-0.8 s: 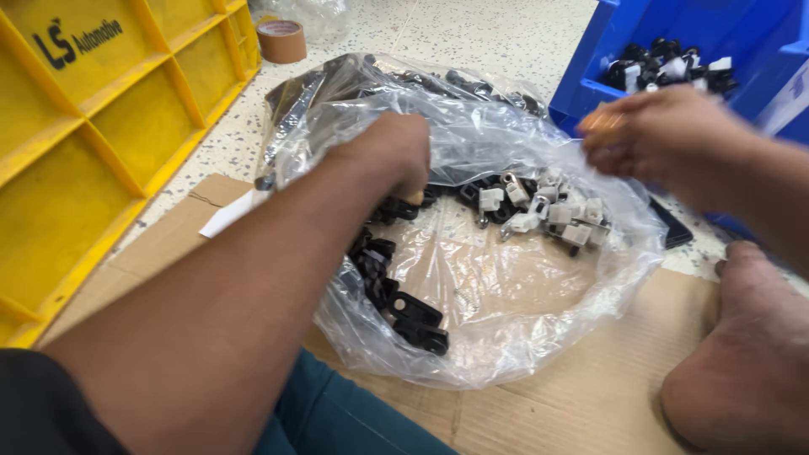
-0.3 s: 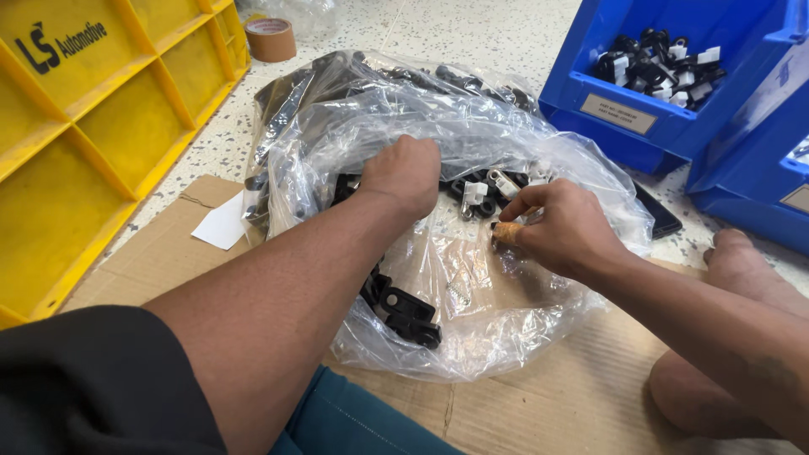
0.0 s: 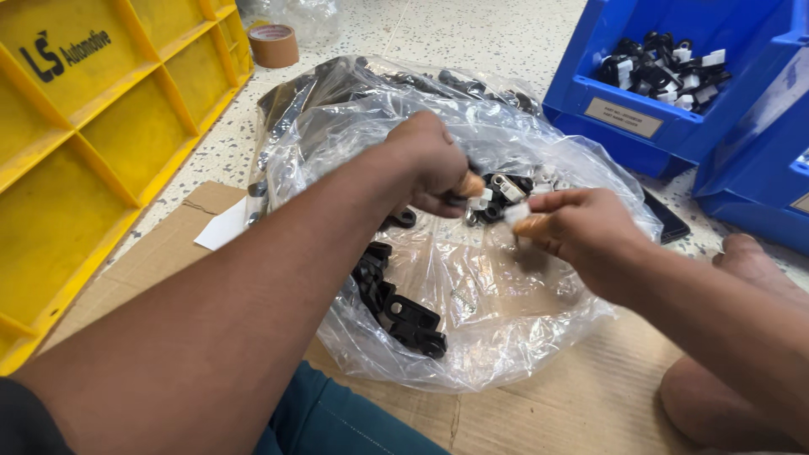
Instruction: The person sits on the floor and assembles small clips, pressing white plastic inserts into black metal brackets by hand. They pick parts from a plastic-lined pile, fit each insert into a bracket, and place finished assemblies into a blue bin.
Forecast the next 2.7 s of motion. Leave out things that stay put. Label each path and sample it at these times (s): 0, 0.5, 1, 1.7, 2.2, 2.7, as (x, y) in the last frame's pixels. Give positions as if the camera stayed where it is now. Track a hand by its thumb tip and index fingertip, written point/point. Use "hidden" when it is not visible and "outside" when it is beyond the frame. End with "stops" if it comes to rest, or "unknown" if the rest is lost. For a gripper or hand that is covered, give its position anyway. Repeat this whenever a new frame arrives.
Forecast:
black metal bracket: (465, 181) (505, 158) (536, 114) (540, 122) (536, 107) (560, 137)
white plastic insert: (518, 214) (530, 137) (562, 112) (556, 102) (545, 73) (561, 112)
left hand: (466, 174)/(456, 172) (502, 141)/(508, 156) (521, 127)/(535, 115) (534, 112)/(549, 128) (519, 100)/(534, 74) (552, 111)/(569, 120)
right hand: (529, 224)/(524, 208) (536, 159)/(539, 122) (574, 128)/(561, 112) (568, 118)/(566, 93) (574, 113)/(553, 116) (611, 78)/(585, 83)

